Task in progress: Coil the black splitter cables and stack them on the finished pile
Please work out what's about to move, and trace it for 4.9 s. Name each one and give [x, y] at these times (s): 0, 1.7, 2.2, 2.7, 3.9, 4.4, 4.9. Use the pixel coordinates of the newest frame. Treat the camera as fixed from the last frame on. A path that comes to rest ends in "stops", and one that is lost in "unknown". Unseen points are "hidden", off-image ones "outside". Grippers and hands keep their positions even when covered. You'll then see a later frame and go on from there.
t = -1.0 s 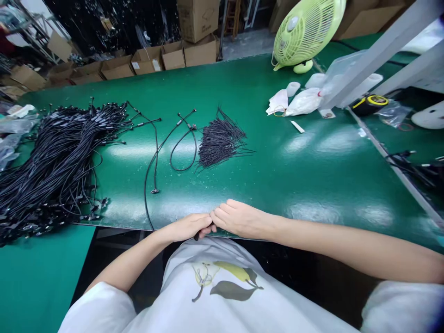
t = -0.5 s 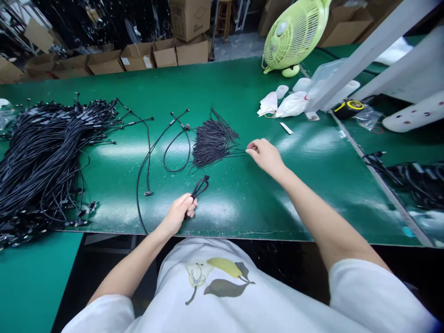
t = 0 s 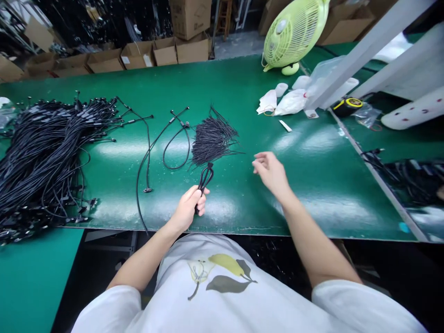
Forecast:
coiled black splitter cable: [205, 180] hidden hidden [198, 192] [269, 168] [364, 158] hidden
long black splitter cable: [141, 166] [141, 166] [141, 166] [141, 166] [141, 166] [147, 161] [165, 186]

